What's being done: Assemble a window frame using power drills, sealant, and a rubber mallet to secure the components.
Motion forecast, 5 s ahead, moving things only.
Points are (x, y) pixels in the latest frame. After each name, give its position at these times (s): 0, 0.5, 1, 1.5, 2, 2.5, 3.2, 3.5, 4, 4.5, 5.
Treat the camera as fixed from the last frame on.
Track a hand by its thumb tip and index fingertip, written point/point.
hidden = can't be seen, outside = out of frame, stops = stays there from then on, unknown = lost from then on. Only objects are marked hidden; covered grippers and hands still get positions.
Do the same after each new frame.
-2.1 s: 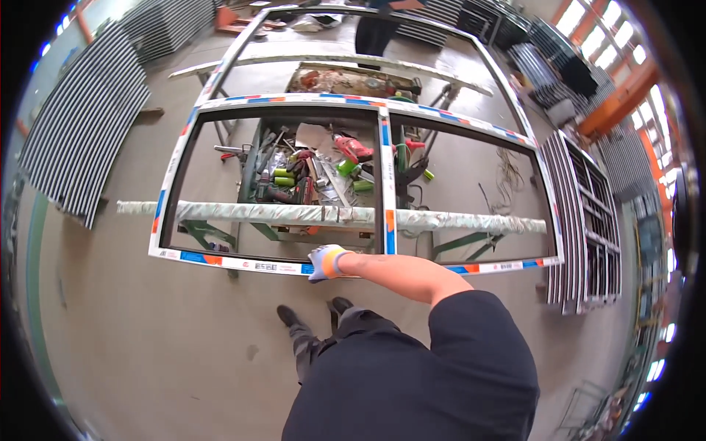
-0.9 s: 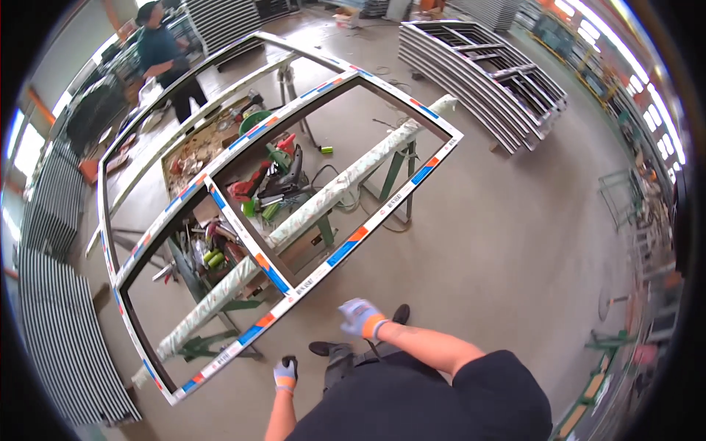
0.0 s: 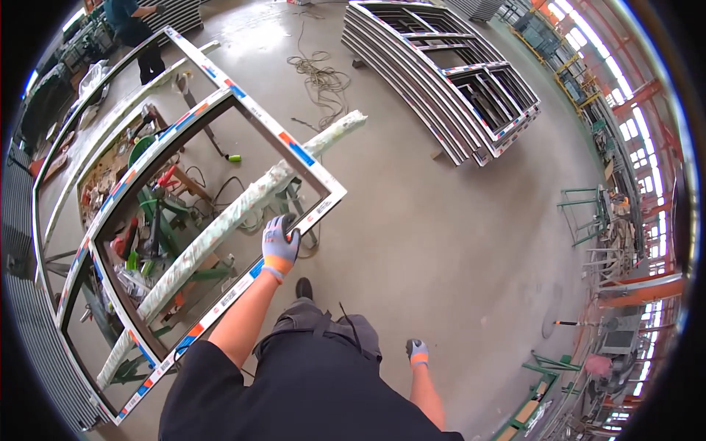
red-handled caulking gun: hidden hidden hidden hidden hidden hidden (169, 192) (173, 198) (165, 147) (206, 34) (224, 22)
left hand: (295, 232)/(288, 218) (297, 164)/(273, 156) (295, 178)/(271, 174) (299, 186)/(278, 188) (294, 189)/(285, 199) (273, 162)/(266, 172) (262, 137)/(256, 145) (262, 133)/(256, 142) (260, 136)/(256, 145) (251, 123)/(246, 130) (217, 93)/(208, 99)
right hand: (409, 340)/(407, 343) (427, 331)/(425, 335) (483, 185)/(482, 186) (433, 130)/(434, 133) (371, 67)/(374, 68) (253, 66)/(249, 69) (176, 186)/(175, 183) (179, 196)/(180, 194) (176, 142)/(175, 142) (234, 21)/(231, 21) (253, 9)/(250, 9)

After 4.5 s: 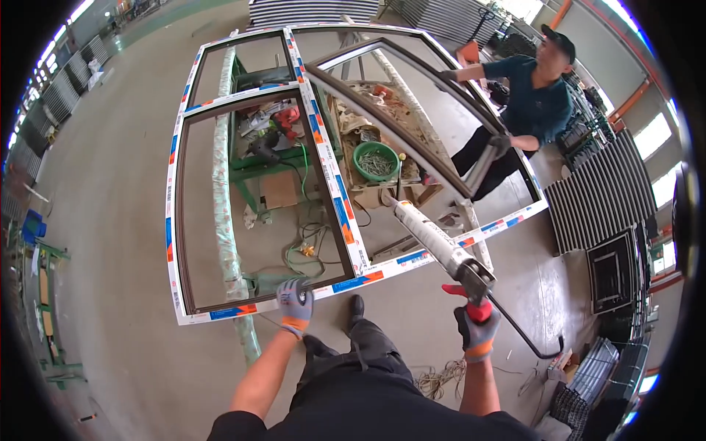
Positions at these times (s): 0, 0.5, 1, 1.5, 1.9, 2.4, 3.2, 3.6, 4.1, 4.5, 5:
red-handled caulking gun: (452, 259) (473, 291) (527, 285) (512, 279) (493, 287) (397, 327) (317, 367) (310, 369) (320, 366) (386, 336) (456, 285)
small brown window sash with one taped face: (403, 116) (403, 116) (300, 130) (264, 169) (257, 194) stops
left hand: (310, 291)/(303, 283) (355, 262)/(348, 248) (333, 199)/(323, 188) (279, 264)/(266, 245) (280, 300)/(269, 286) (325, 336)/(334, 318) (265, 355)/(273, 340) (253, 351)/(268, 343) (261, 342)/(281, 334) (322, 308)/(344, 304) (410, 254)/(419, 256)
right hand: (462, 307)/(462, 302) (479, 340)/(484, 333) (520, 331)/(521, 327) (508, 320)/(512, 310) (487, 334)/(487, 338) (425, 364)/(429, 357) (363, 398)/(351, 391) (352, 405)/(340, 394) (361, 404)/(351, 395) (414, 385)/(405, 368) (480, 325)/(473, 308)

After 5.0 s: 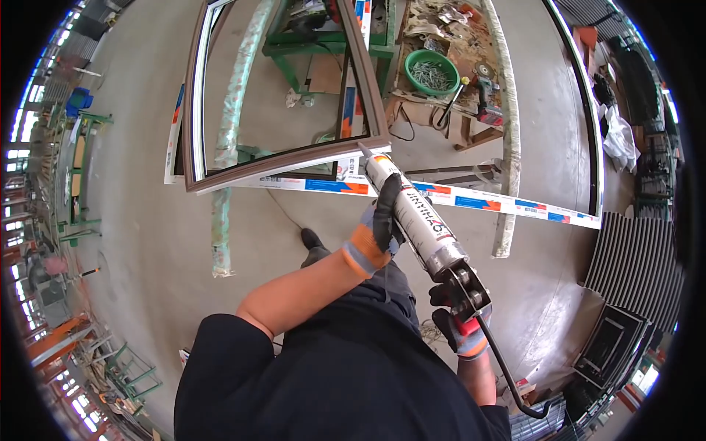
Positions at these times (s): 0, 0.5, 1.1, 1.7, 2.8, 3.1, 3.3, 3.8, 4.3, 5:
red-handled caulking gun: (436, 245) (506, 218) (507, 189) (521, 111) outside outside outside outside (491, 148) (500, 120)
left hand: (393, 175)/(409, 184) (430, 175)/(442, 185) (454, 174)/(463, 181) (440, 160)/(447, 166) (393, 190)/(388, 181) (394, 193)/(389, 183) (395, 194)/(390, 185) (397, 189)/(392, 180) (354, 204)/(375, 172) (366, 205)/(369, 197)
right hand: (436, 315)/(439, 287) (476, 305)/(487, 262) (516, 281)/(514, 240) (542, 195)/(524, 169) outside outside outside (485, 52)/(467, 42) (469, 234)/(445, 201) (535, 196)/(508, 178)

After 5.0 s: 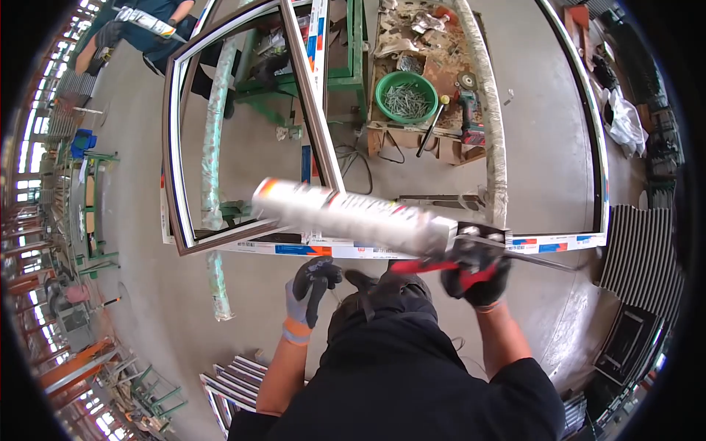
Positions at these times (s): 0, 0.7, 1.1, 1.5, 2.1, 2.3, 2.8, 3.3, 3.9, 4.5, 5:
red-handled caulking gun: (408, 232) (398, 106) (347, 112) (357, 99) (366, 105) (354, 111) stops
left hand: (318, 280)/(325, 268) (287, 248)/(277, 255) (285, 259)/(276, 265) (290, 262)/(283, 266) (284, 276)/(284, 276) (287, 271)/(282, 272) (294, 245)/(281, 256) (320, 306)/(317, 305) (330, 340)/(330, 339) (286, 264)/(270, 244) (286, 224)/(284, 210)
right hand: (497, 266)/(468, 243) (389, 146)/(388, 166) (345, 120)/(343, 137) (347, 113)/(347, 130) (356, 154)/(357, 157) (359, 183)/(358, 188) (396, 223)/(398, 216) (412, 218)/(418, 212) (409, 206)/(414, 207) (413, 215)/(418, 216) (416, 220)/(421, 218)

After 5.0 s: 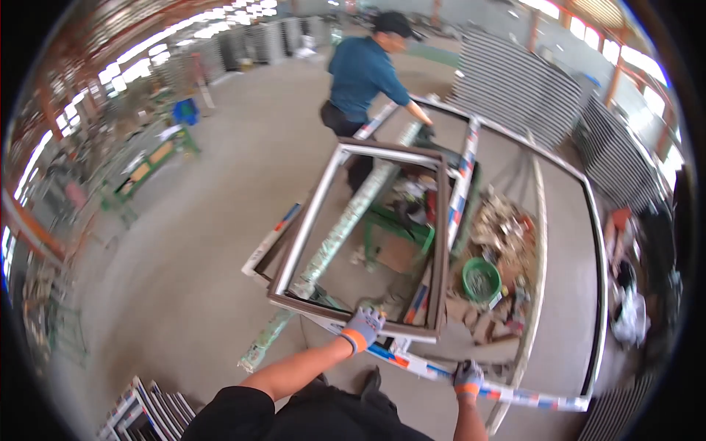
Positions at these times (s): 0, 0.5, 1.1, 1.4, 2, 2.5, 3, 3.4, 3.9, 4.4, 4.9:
small brown window sash with one taped face: (370, 232) (377, 235) (374, 233) (373, 231) (377, 223) (367, 199) (318, 161) (445, 192) (367, 236) (370, 232) (374, 243)
left hand: (374, 330)/(378, 318) (370, 327)/(375, 318) (367, 329)/(370, 314) (369, 328)/(371, 316) (360, 349)/(363, 334) (360, 321)/(361, 308) (331, 329)/(327, 311) (383, 295)/(388, 257) (319, 309)/(310, 295) (318, 304)/(309, 294) (317, 310)/(311, 298)
right hand: (462, 364)/(465, 364) (463, 366)/(468, 365) (460, 366)/(465, 362) (459, 362)/(466, 356) (383, 336)/(384, 331) (399, 321)/(400, 315) (370, 311)/(378, 301) (354, 302)/(358, 295) (449, 368)/(456, 366) (458, 358)/(460, 363) (458, 361)/(459, 365)

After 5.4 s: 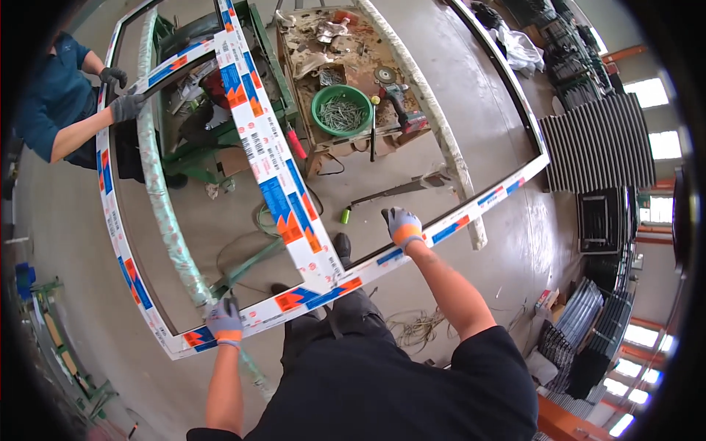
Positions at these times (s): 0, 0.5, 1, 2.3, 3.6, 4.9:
small brown window sash with one taped face: (210, 187) (190, 210) (205, 215) (210, 237) (177, 233) (185, 215)
yellow-headed mallet with black handle: (373, 127) (373, 126) (404, 112) (329, 303) (191, 305) (188, 297)
left hand: (227, 305)/(220, 302) (224, 319)/(218, 316) (226, 304)/(220, 304) (238, 283)/(232, 281) (238, 288)/(237, 284) (243, 272)/(244, 266)
right hand: (386, 209)/(392, 213) (368, 147)/(368, 153) (402, 137)/(401, 143) (344, 319)/(349, 316) (185, 311)/(180, 307) (188, 305)/(185, 297)

